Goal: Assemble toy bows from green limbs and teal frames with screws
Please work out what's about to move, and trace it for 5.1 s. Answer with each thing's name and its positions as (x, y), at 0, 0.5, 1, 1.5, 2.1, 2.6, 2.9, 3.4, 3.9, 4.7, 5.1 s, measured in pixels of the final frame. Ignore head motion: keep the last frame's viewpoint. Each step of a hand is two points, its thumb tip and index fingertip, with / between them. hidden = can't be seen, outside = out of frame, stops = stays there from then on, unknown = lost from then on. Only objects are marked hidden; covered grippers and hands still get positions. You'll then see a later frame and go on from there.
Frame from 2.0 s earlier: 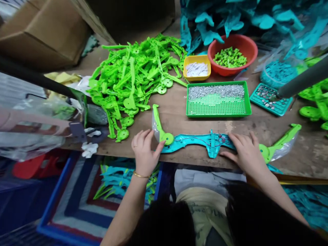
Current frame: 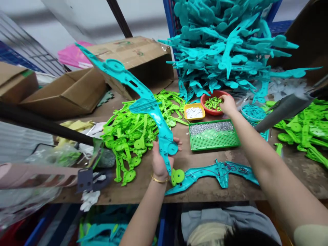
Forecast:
teal bow frame cover half: (146, 104) (149, 110) (150, 108) (158, 106) (162, 163) (210, 182) (218, 202) (224, 219) (228, 219) (201, 147) (202, 165)
small green peg: hidden (183, 148) (178, 151) (195, 170) (218, 198) hidden hidden hidden hidden hidden hidden
small green peg: hidden hidden hidden hidden hidden (204, 112) (186, 154) (188, 168) hidden hidden hidden
left hand: (156, 140)/(172, 137) (161, 141)/(177, 139) (165, 143)/(180, 141) (175, 146)/(183, 142) (103, 147)/(115, 144) (152, 154)/(170, 144) (165, 157)/(180, 148) (170, 163)/(187, 156) (174, 161)/(190, 154) (198, 151)/(200, 148) (179, 160)/(186, 161)
right hand: (220, 104)/(219, 98) (187, 146)/(183, 145) (183, 156)/(178, 155) (184, 149)/(181, 144) (210, 107)/(211, 106) (202, 118)/(203, 111) (187, 161)/(182, 152) (189, 171)/(186, 167) (194, 172)/(187, 165) (215, 154)/(209, 137) (237, 171)/(226, 148)

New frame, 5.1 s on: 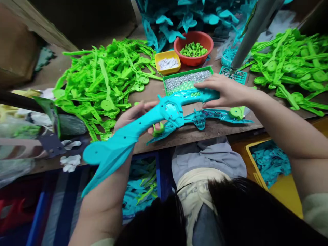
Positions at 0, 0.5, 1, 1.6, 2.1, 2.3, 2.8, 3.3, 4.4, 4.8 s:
teal bow frame cover half: (172, 109) (200, 103) (202, 110) (199, 120) (201, 117) (201, 118) (203, 121) (202, 114) (223, 102) (216, 103)
green bow limb with clear blade: (241, 109) (241, 109) (241, 109) (241, 109) (241, 109) (241, 109) (259, 104) (266, 94) (253, 86) (259, 84)
left hand: (145, 105)/(156, 110) (163, 134)/(155, 136) (155, 141)/(152, 136) (149, 139)/(152, 143) (152, 139)/(153, 143) (153, 139)/(153, 143) (224, 109)/(220, 107) (238, 113)/(230, 113) (248, 114)/(228, 114) (249, 114)/(229, 113)
right hand: (206, 109)/(196, 89) (224, 108)/(220, 95) (227, 113)/(222, 100) (224, 121)/(220, 106) (223, 119)/(220, 105) (223, 121)/(219, 107) (251, 99)/(254, 97) (244, 98)/(242, 97) (258, 121)/(251, 119) (259, 120)/(251, 121)

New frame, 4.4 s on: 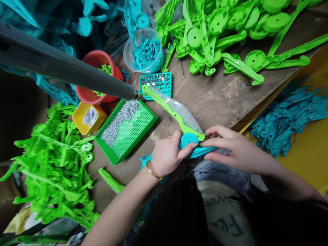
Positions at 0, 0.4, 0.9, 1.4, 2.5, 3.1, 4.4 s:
teal bow frame cover half: (147, 163) (146, 161) (152, 158) (155, 156) (160, 155) (156, 151) (151, 169)
green bow limb with clear blade: (111, 180) (111, 180) (111, 180) (111, 180) (115, 178) (115, 177) (130, 170)
green bow limb with clear blade: (174, 111) (176, 108) (176, 110) (178, 113) hidden hidden outside
left hand: (196, 143)/(182, 143) (199, 139)/(184, 138) (206, 133)/(192, 112) (196, 124)/(189, 108) (141, 154)/(148, 148) (146, 164)/(147, 174) (144, 184)/(148, 178)
right hand: (207, 156)/(202, 149) (215, 141)/(210, 137) (225, 127)/(217, 132) (211, 127)/(208, 132) (198, 121)/(199, 117) (155, 155)/(170, 153) (128, 240)/(140, 227)

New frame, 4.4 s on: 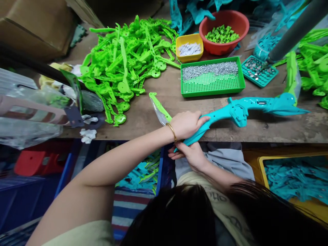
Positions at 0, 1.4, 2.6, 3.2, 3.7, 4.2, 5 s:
teal bow frame cover half: (237, 110) (244, 114) (235, 115) (234, 116) (235, 120) (239, 120) (224, 121)
green bow limb with clear blade: (160, 109) (170, 104) (185, 113) (183, 111) (182, 115) (181, 116) (169, 109)
green bow limb with clear blade: (293, 74) (287, 78) (282, 83) (284, 82) (284, 85) (286, 88) (277, 97)
left hand: (209, 118)/(199, 120) (210, 147)/(205, 146) (195, 140)/(189, 126) (196, 146)/(197, 143) (192, 149)/(192, 146) (199, 144)/(191, 147) (177, 132)/(177, 131)
right hand: (173, 142)/(172, 145) (193, 148)/(191, 146) (189, 153)/(190, 152) (185, 149)/(185, 149) (182, 153)/(184, 153) (180, 155)/(178, 161) (243, 109)/(241, 114)

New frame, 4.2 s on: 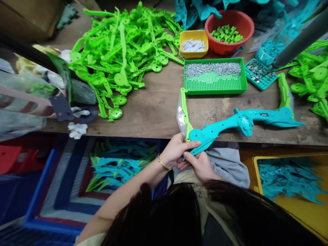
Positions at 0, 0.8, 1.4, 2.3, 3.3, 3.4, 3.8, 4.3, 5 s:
teal bow frame cover half: (243, 120) (226, 121) (222, 114) (233, 106) (225, 113) (225, 114) (226, 114) (224, 114) (229, 110)
green bow limb with clear blade: (183, 113) (172, 106) (172, 95) (172, 93) (173, 95) (173, 95) (173, 95) (173, 95) (170, 98)
green bow limb with clear blade: (285, 92) (279, 100) (278, 96) (299, 89) (276, 75) stops
left hand: (203, 143)/(193, 146) (180, 130)/(178, 129) (179, 116)/(174, 116) (181, 111)/(175, 114) (178, 116)/(173, 116) (178, 116)/(173, 116) (178, 116)/(172, 116) (177, 115)/(172, 117) (181, 117)/(176, 119)
right hand: (183, 153)/(179, 160) (246, 110)/(243, 114) (251, 99)/(249, 109) (284, 35)/(283, 39) (248, 107)/(245, 107) (246, 108)/(244, 108) (242, 111)/(241, 114) (242, 115)/(239, 114) (268, 74)/(277, 71)

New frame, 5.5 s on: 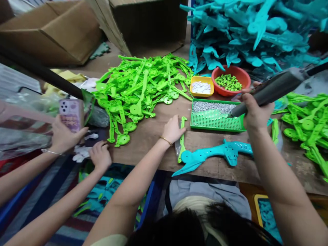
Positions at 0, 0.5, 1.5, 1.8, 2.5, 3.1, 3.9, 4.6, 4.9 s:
green bow limb with clear blade: (181, 140) (183, 137) (182, 139) (182, 139) (181, 132) (180, 125) (176, 127) stops
gray electric screwdriver: (269, 92) (220, 90) (189, 88) (185, 91) (221, 92) (207, 101) (229, 89) (224, 95) (226, 115)
left hand: (186, 128)/(180, 118) (183, 115)/(179, 115) (179, 115)/(178, 116) (179, 114)/(178, 115) (180, 119)/(176, 115) (188, 133)/(181, 127) (185, 135)/(179, 131) (192, 139)/(183, 136) (192, 139)/(185, 135)
right hand: (244, 93)/(252, 81) (204, 90)/(206, 90) (172, 91)/(177, 89) (168, 98)/(175, 96) (204, 92)/(210, 92) (188, 107)/(194, 98) (208, 90)/(211, 89) (208, 92)/(212, 92) (203, 119)/(209, 110)

